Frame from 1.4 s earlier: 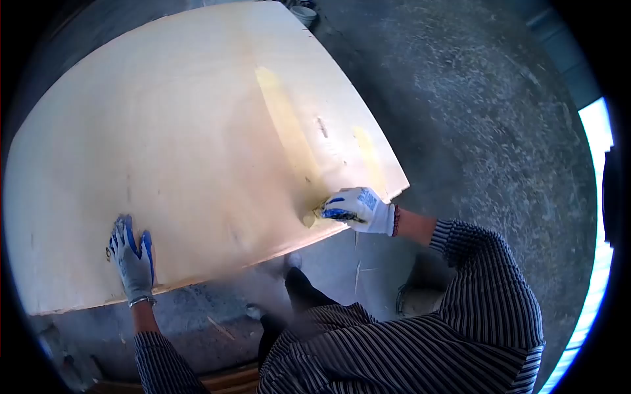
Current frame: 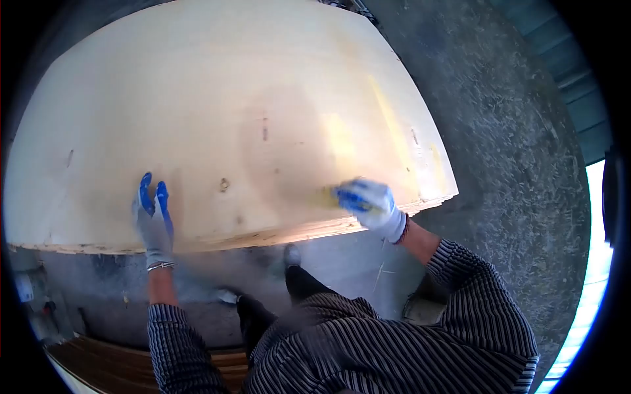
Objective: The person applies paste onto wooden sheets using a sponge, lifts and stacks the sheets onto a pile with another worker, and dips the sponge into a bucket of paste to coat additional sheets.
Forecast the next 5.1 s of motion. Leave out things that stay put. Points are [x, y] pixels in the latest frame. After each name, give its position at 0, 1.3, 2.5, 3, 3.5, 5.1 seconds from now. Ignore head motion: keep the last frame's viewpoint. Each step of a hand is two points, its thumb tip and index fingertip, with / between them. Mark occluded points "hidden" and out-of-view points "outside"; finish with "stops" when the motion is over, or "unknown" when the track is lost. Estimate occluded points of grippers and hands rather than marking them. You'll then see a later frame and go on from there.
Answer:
paste-covered hand spreader: [329, 197] [169, 66] [86, 176] [92, 141] [50, 195] [32, 196]
left hand: [158, 190]/[150, 178] [68, 196]/[61, 189] [54, 201]/[59, 195] [43, 281]/[43, 276] [40, 284]/[40, 279] unknown
right hand: [345, 207]/[335, 192] [174, 57]/[173, 58] [89, 177]/[87, 164] [92, 135]/[94, 130] [48, 195]/[51, 183] [30, 193]/[33, 186]

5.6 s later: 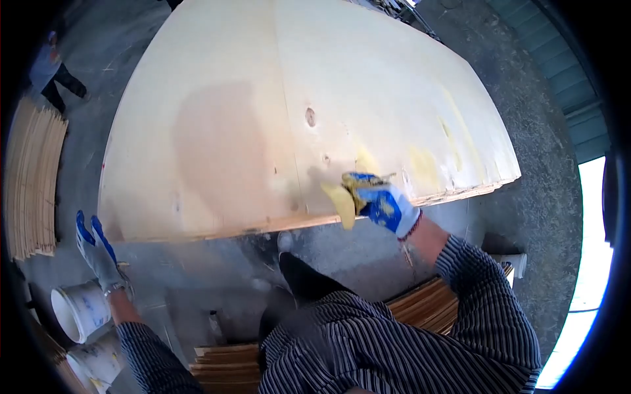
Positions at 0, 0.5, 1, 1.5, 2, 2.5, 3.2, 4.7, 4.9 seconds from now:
paste-covered hand spreader: [344, 200] [290, 49] [284, 75] [300, 220] [219, 130] [194, 227] [137, 188] [33, 262] hidden
left hand: [91, 221]/[81, 214] [104, 201]/[99, 199] [105, 199]/[100, 197] [107, 192]/[99, 192] [112, 193]/[102, 191] [112, 194]/[104, 191] [82, 295]/[80, 287] [79, 313]/[79, 306] [79, 334]/[80, 329]
right hand: [359, 187]/[346, 175] [299, 42]/[301, 42] [295, 83]/[289, 78] [321, 229]/[305, 217] [222, 116]/[225, 112] [211, 233]/[197, 222] [139, 187]/[138, 176] [27, 255]/[29, 250] unknown

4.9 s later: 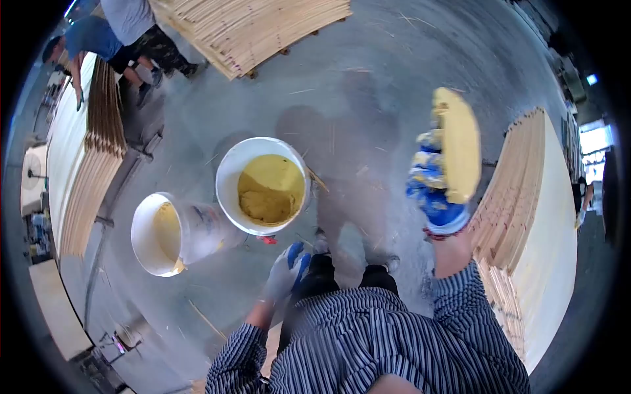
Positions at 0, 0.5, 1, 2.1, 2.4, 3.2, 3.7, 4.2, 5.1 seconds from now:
paste-covered hand spreader: [456, 146] [264, 193] hidden hidden hidden hidden hidden hidden hidden
large pale plywood sheet: [552, 222] [552, 222] [552, 222] [552, 222] [540, 294] [541, 292] [540, 289] [541, 299] [538, 302]
left hand: [308, 258]/[299, 244] [288, 271]/[281, 260] [351, 236]/[344, 220] [496, 277]/[500, 281] [497, 278]/[499, 283] [496, 278]/[499, 284] [497, 277]/[499, 282] [494, 297]/[496, 301] [516, 256]/[522, 252]
right hand: [460, 152]/[425, 137] [268, 198]/[273, 180] [424, 240]/[422, 233] [477, 285]/[474, 284] [479, 285]/[476, 285] [484, 290]/[478, 290] [491, 285]/[481, 285] [490, 305]/[484, 303] [489, 318]/[484, 314]

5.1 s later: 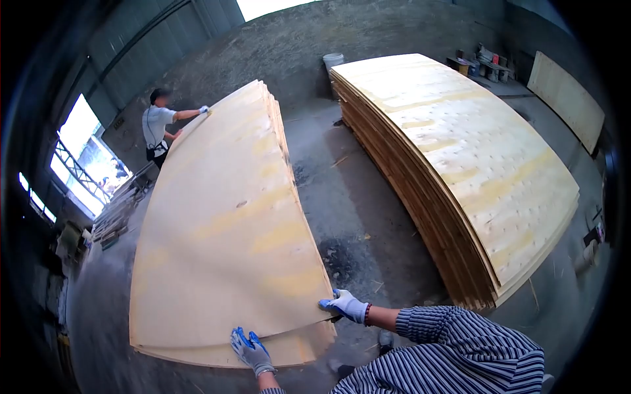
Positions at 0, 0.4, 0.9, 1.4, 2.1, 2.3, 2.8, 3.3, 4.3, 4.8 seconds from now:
large pale plywood sheet: [222, 197] [216, 202] [213, 209] [215, 206] [214, 209] [210, 210] [212, 208] [213, 207] [219, 204] [239, 216]
left hand: [251, 335]/[240, 331] [251, 335]/[240, 331] [253, 335]/[240, 330] [251, 335]/[239, 330] [250, 336]/[238, 331] [250, 335]/[239, 330] [249, 335]/[238, 330] [249, 335]/[238, 330] [237, 340]/[227, 339] [196, 372]/[197, 363]
right hand: [319, 303]/[320, 300] [320, 302]/[321, 300] [320, 300]/[321, 300] [320, 301]/[320, 299] [319, 301]/[320, 300] [320, 300]/[321, 299] [319, 301]/[320, 301] [319, 301]/[319, 301] [314, 304]/[318, 299] [359, 357]/[362, 349]

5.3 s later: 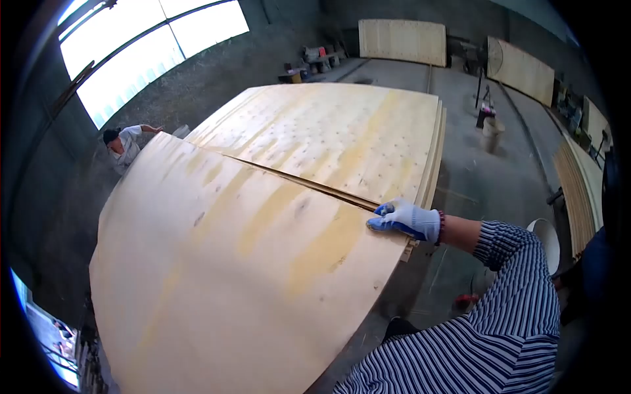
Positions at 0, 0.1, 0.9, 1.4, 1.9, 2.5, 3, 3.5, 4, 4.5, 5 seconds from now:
paste-covered hand spreader: hidden hidden hidden hidden hidden hidden [459, 298] [463, 297] [454, 294] [458, 283] [482, 260]
large pale plywood sheet: [192, 251] [211, 236] [292, 69] [380, 110] stops
left hand: outside outside outside [235, 96]/[236, 89] [363, 177]/[361, 172] unknown
right hand: [370, 222]/[374, 229] [374, 226]/[383, 233] [386, 240]/[385, 252] [383, 235]/[373, 252] [431, 248]/[425, 251] [466, 282]/[469, 281] [462, 296]/[461, 299] [467, 300]/[466, 303] [453, 294]/[453, 296] [465, 286]/[464, 286] [490, 261]/[491, 261]

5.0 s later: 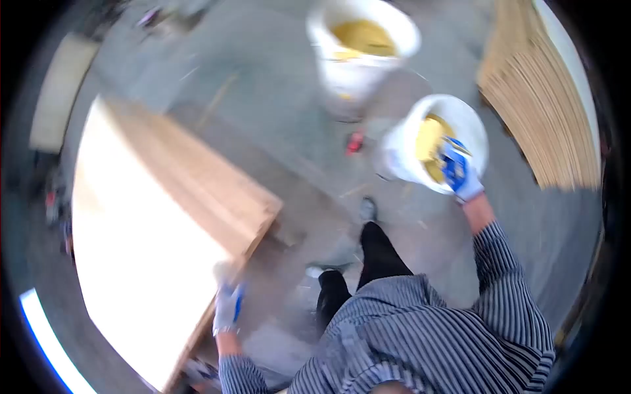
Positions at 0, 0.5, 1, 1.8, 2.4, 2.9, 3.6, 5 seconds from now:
paste-covered hand spreader: [434, 150] [222, 242] [206, 217] [253, 283] [223, 236] [247, 288] hidden [225, 333]
left hand: [247, 281]/[230, 264] [200, 326]/[193, 324] [194, 328]/[183, 329] [190, 327]/[179, 328] stops
right hand: [447, 144]/[441, 136] [224, 233]/[216, 226] [198, 206]/[192, 196] [256, 286]/[247, 270] [224, 231]/[217, 229] [245, 289]/[242, 279] unknown

